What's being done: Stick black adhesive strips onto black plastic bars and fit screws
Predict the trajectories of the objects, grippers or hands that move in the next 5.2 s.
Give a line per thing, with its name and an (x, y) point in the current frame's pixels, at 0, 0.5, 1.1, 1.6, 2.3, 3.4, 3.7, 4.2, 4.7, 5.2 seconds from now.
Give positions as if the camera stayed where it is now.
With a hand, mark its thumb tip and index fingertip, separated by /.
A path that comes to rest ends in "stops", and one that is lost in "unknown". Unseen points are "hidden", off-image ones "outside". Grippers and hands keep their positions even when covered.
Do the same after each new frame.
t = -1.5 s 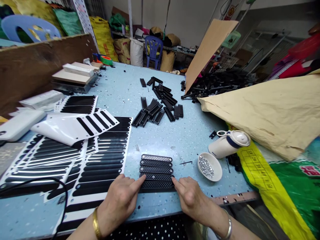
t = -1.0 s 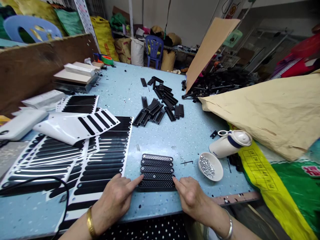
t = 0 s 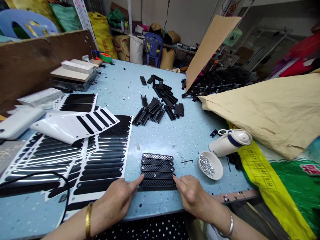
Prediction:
small silver nut: (154, 175) (154, 175) (154, 175) (154, 175) hidden (146, 181) hidden hidden hidden hidden
left hand: (131, 188)/(146, 175) (132, 192)/(146, 174) (130, 194)/(147, 175) (129, 190)/(147, 173) (151, 175)/(151, 183) (143, 185)/(148, 178) (141, 189)/(149, 182) (140, 191)/(150, 181) (139, 191)/(149, 181) (131, 196)/(144, 183)
right hand: (185, 188)/(172, 179) (183, 187)/(172, 181) (180, 184)/(172, 184) (180, 184)/(173, 185) (210, 166)/(209, 168) (174, 184)/(171, 190) (168, 183)/(168, 189) (176, 192)/(166, 184) (184, 195)/(172, 186) (183, 194)/(171, 186)

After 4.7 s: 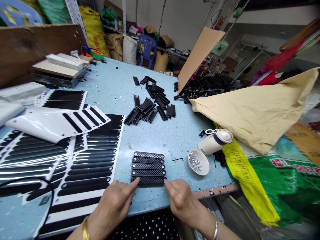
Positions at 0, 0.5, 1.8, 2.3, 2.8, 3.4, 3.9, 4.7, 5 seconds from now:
curled white backing sheet with a few black strips: (59, 122) (59, 122) (59, 122) (59, 122) (60, 137) (39, 197) (9, 185) outside outside
long sheet of black adhesive strips: (91, 165) (91, 165) (56, 194) (62, 184) (46, 198) outside outside (86, 174) (92, 169)
left hand: (131, 190)/(141, 179) (122, 194)/(136, 181) outside (36, 231)/(49, 224) (29, 159)/(43, 152) outside unknown
right hand: (175, 191)/(164, 184) (173, 191)/(163, 184) outside/(77, 231) (79, 238)/(80, 237) (93, 210)/(81, 203) (73, 198)/(3, 213) (29, 176)/outside outside/(76, 215) (82, 238)/(80, 216)

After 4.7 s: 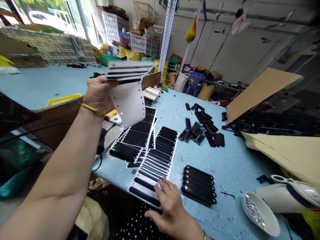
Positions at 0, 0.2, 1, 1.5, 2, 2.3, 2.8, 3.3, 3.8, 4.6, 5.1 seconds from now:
curled white backing sheet with a few black strips: (128, 90) (127, 104) (129, 124) stops
long sheet of black adhesive strips: (157, 162) (157, 161) (158, 163) (159, 155) (160, 171) (162, 167) (163, 166) (163, 166) (161, 162) stops
black adhesive strip: (144, 196) (144, 196) (144, 196) (144, 196) (144, 196) (144, 196) (149, 214) (155, 209) (179, 185) (186, 216) (204, 205)
left hand: (118, 78)/(120, 77) (126, 83)/(128, 84) (126, 123)/(123, 121) (139, 178)/(138, 168) (144, 209)/(146, 213) (142, 215)/(143, 213) (144, 210)/(141, 219) (152, 203)/(152, 211) (142, 199)/(140, 206) (190, 208)/(184, 219) (185, 192)/(181, 186)
right hand: (149, 210)/(156, 185) (151, 206)/(152, 189) (150, 205)/(153, 192) (155, 179)/(154, 175) (165, 202)/(162, 191) (161, 202)/(154, 196) (155, 215)/(151, 206) (153, 210)/(150, 202) (187, 173)/(184, 174) (195, 223)/(189, 212) (218, 215)/(212, 209)

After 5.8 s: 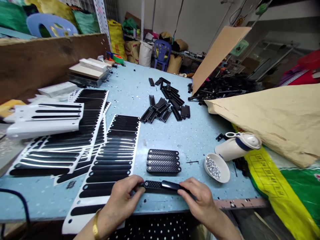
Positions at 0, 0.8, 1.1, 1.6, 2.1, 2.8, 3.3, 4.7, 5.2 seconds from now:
black plastic lattice bar: (158, 187) (155, 188) (154, 187) (154, 187) (155, 188) (154, 187) (156, 188) (164, 186) (162, 190)
black adhesive strip: (175, 187) (155, 181) (154, 181) (154, 181) (155, 182) (154, 182) (158, 184) (165, 184) (162, 188)
left hand: (143, 185)/(146, 183) (143, 185)/(147, 182) (143, 185)/(148, 183) (143, 185)/(148, 182) (144, 185)/(148, 182) (145, 185)/(148, 181) (140, 192)/(151, 183) (159, 207)/(175, 195) (74, 235)/outside
right hand: (182, 188)/(178, 184) (167, 188)/(162, 184) (166, 188)/(160, 185) (166, 187)/(160, 184) (167, 187)/(161, 184) (165, 187)/(161, 185) (164, 187)/(162, 185) (176, 184)/(172, 184) (98, 222)/(88, 212)

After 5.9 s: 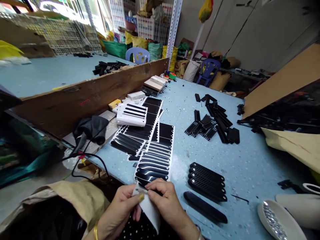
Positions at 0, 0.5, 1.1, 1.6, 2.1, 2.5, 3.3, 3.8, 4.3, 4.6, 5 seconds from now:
long sheet of black adhesive strips: (156, 159) (153, 161) (158, 152) stops
black plastic lattice bar: (207, 191) (207, 191) (207, 191) (204, 176) (205, 181) (201, 181) (199, 181) (198, 181) (201, 181) (201, 181) (208, 182)
black adhesive strip: (151, 190) (183, 165) (211, 186) (213, 182) (208, 183) (201, 180) (199, 180) (198, 179) (200, 179) (201, 179) (208, 180)
left hand: (148, 192)/(146, 203) (137, 196)/(136, 196) (188, 180)/(188, 177) (195, 172)/(194, 172) (191, 175)/(194, 170) (191, 176)/(195, 175) (191, 177)/(195, 176) (192, 178)/(196, 176) (194, 176)/(199, 179) stops
right hand: (149, 191)/(144, 193) (186, 164)/(182, 165) (212, 189)/(207, 181) (219, 186)/(215, 180) (217, 188)/(212, 183) (208, 184)/(203, 181) (206, 184)/(202, 182) (204, 184)/(201, 182) (205, 184)/(201, 180) (206, 184)/(201, 178) (235, 196)/(230, 192)

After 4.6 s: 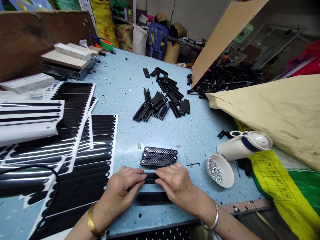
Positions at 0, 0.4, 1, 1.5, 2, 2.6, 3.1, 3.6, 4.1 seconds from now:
long sheet of black adhesive strips: (86, 171) (86, 171) (86, 171) (86, 171) (85, 201) (78, 199) (76, 199) (84, 172) (84, 172)
black plastic lattice bar: (151, 179) (159, 178) (158, 179) (160, 185) stops
black adhesive strip: (151, 177) (159, 175) (158, 176) (160, 182) stops
black adhesive strip: hidden hidden hidden hidden outside outside (113, 206) (138, 219) (178, 170)
right hand: (157, 180)/(153, 174) (185, 178)/(181, 175) (169, 173)/(170, 178) (130, 232)/(129, 220) outside outside (111, 200)/(114, 194) (141, 226)/(136, 215) (184, 179)/(179, 174)

